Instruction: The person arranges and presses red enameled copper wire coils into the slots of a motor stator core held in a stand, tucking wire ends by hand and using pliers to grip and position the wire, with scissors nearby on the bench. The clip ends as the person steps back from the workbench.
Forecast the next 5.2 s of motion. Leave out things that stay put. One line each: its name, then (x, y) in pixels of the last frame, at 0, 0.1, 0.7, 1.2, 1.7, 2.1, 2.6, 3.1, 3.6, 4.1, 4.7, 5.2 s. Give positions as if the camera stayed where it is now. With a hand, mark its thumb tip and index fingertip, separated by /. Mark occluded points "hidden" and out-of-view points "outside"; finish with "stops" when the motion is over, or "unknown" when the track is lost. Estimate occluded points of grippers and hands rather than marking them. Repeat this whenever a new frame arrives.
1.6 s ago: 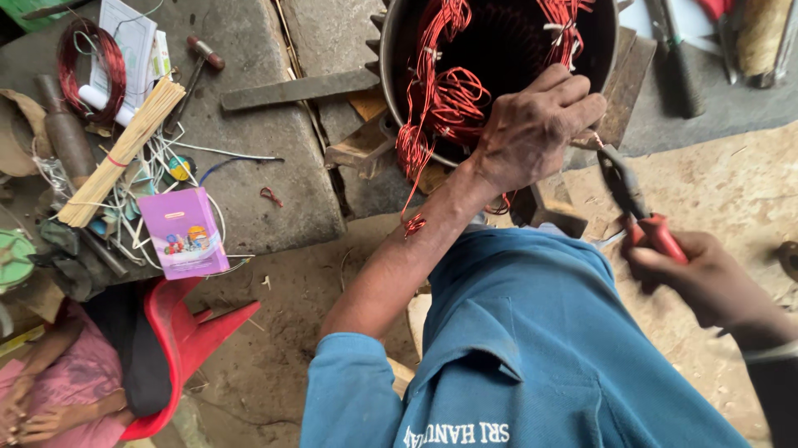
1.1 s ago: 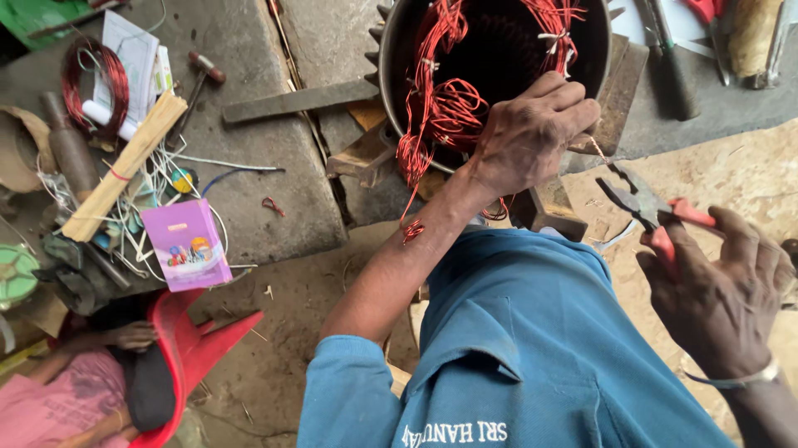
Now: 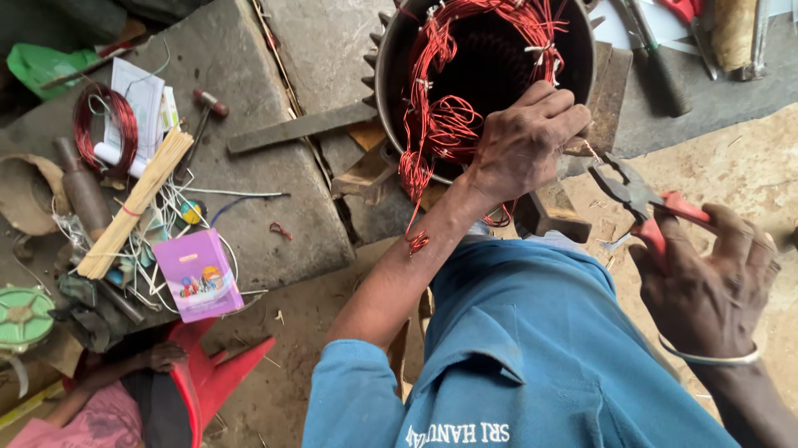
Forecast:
red-handled pliers: (650, 209) (648, 207) (659, 230) (622, 254) (651, 213) (625, 286) (641, 211) (635, 242) (608, 243) (639, 226) (618, 232) (641, 213)
right hand: (641, 261)/(667, 224) (637, 255)/(662, 225) (647, 278)/(646, 248) (623, 288)/(613, 269) (641, 261)/(665, 234) (640, 292)/(608, 284) (638, 253)/(659, 226) (634, 284)/(625, 265) (616, 280)/(597, 260) (632, 277)/(656, 243) (633, 278)/(598, 264) (631, 264)/(661, 229)

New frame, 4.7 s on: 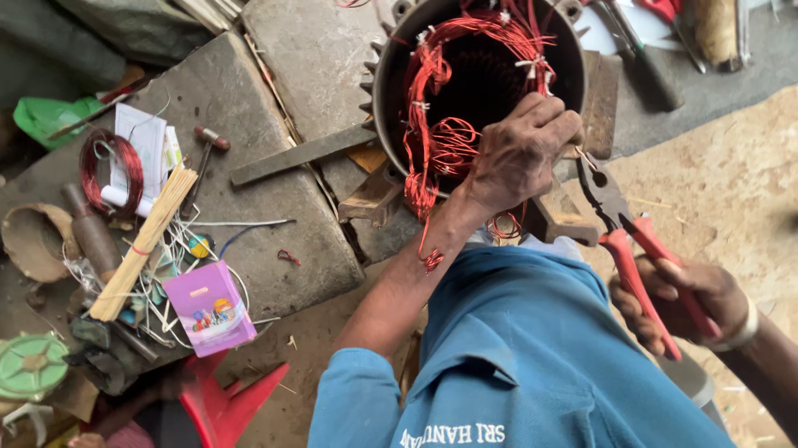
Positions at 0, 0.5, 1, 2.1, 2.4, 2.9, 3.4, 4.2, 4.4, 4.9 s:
red-handled pliers: (626, 231) (642, 210) (640, 204) (643, 210) (620, 232) (640, 223) (630, 240) (619, 240) (694, 225) (618, 173)
twisted copper wire end: (580, 152) (585, 156) (584, 151) (593, 148) (595, 148) (590, 151) (596, 150) (588, 143) (581, 147) (543, 135)
left hand: (563, 141)/(570, 137) (561, 143)/(575, 133) (568, 141)/(581, 132) (578, 150)/(582, 129) (573, 139)/(585, 122) (567, 136)/(578, 129) (581, 132)/(585, 127) (576, 137)/(575, 124) (565, 129)/(581, 113) (518, 139)/(529, 112)
right hand: (646, 276)/(609, 265) (642, 262)/(669, 225) (643, 244)/(670, 221) (652, 247)/(662, 219) (717, 276)/(656, 259) (642, 267)/(662, 226) (669, 291)/(642, 258) (695, 289)/(648, 284) (709, 253)/(668, 224) (587, 137)/(601, 103)

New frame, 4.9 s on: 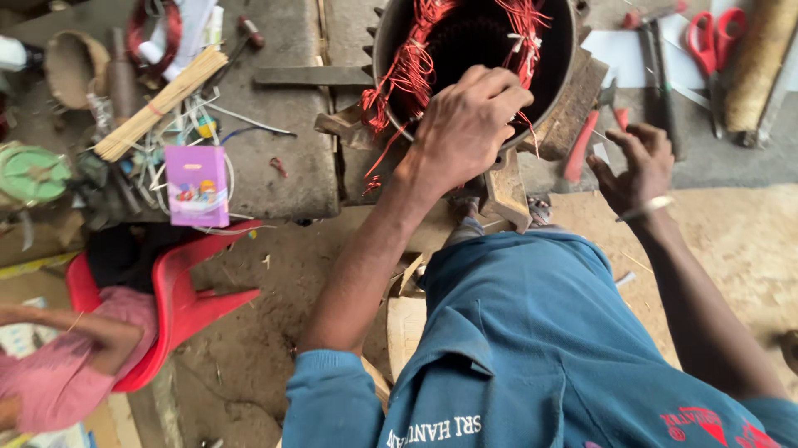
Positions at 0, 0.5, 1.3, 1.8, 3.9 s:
twisted copper wire end: (529, 127) (515, 112) (536, 103) (534, 106) hidden
left hand: (506, 123)/(523, 99) (510, 122)/(511, 96) (532, 119)/(525, 103) (538, 112)/(530, 102) (420, 296)/(417, 288)
right hand: (582, 156)/(606, 127) (527, 137)/(524, 113) (547, 82)/(551, 109) (538, 104)/(551, 77) unknown

